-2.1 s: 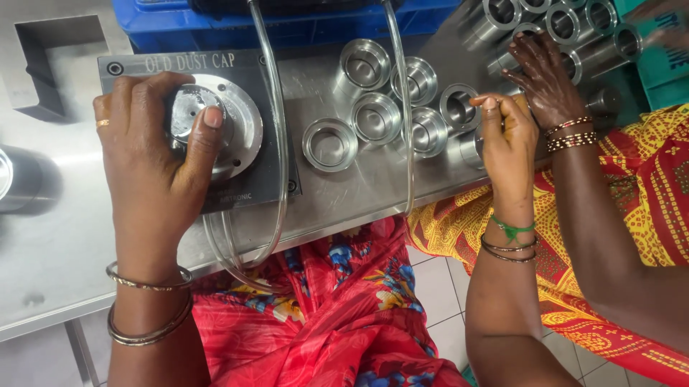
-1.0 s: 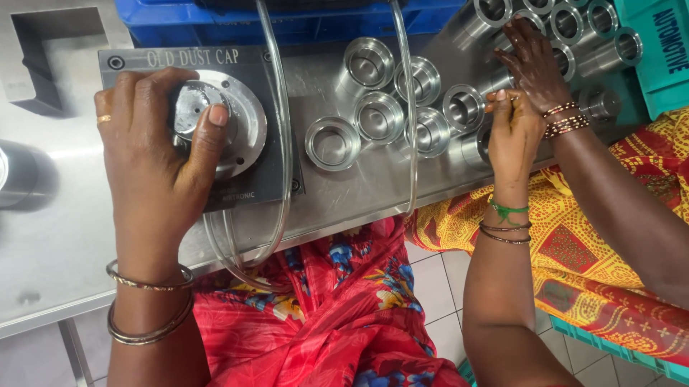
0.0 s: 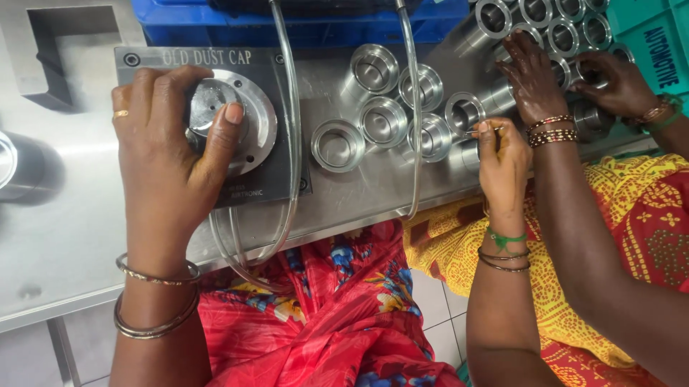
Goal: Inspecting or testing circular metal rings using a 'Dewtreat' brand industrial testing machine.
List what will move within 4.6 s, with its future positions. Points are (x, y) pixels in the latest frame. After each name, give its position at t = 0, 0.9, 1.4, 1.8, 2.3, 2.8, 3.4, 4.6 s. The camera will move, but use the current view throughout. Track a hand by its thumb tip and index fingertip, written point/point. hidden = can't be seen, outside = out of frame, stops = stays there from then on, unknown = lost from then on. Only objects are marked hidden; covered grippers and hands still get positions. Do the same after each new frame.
steel dust cap: (464, 113) (463, 111) (473, 90) (454, 59) stops
steel dust cap: (469, 157) (469, 157) (469, 157) (469, 157) (469, 157) (469, 157) (469, 157) (498, 146)
thin metal pin: (476, 131) hidden hidden hidden (496, 135) (495, 142) (512, 134) hidden
right hand: (486, 123)/(484, 127) (456, 134)/(460, 123) (471, 98)/(470, 100) (488, 91)/(487, 92) (513, 131)/(501, 133) (511, 145)/(508, 142) (529, 129)/(525, 133) (477, 165)/(492, 157)

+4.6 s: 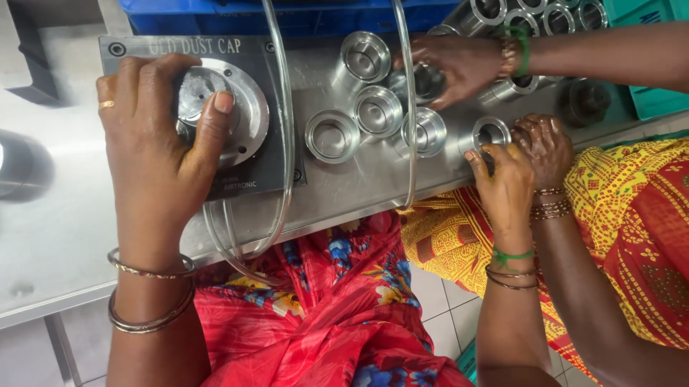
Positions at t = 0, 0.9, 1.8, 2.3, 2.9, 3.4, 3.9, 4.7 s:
steel dust cap: (490, 137) (466, 127) stops
thin metal pin: hidden hidden hidden hidden (521, 111) (525, 136) (521, 141) hidden
right hand: (469, 155)/(484, 148) (497, 118)/(499, 116) (537, 104)/(521, 109) (516, 122)/(517, 122) (536, 107)/(531, 108) (536, 128)/(533, 128) (534, 132)/(528, 133) (515, 133)/(514, 133)

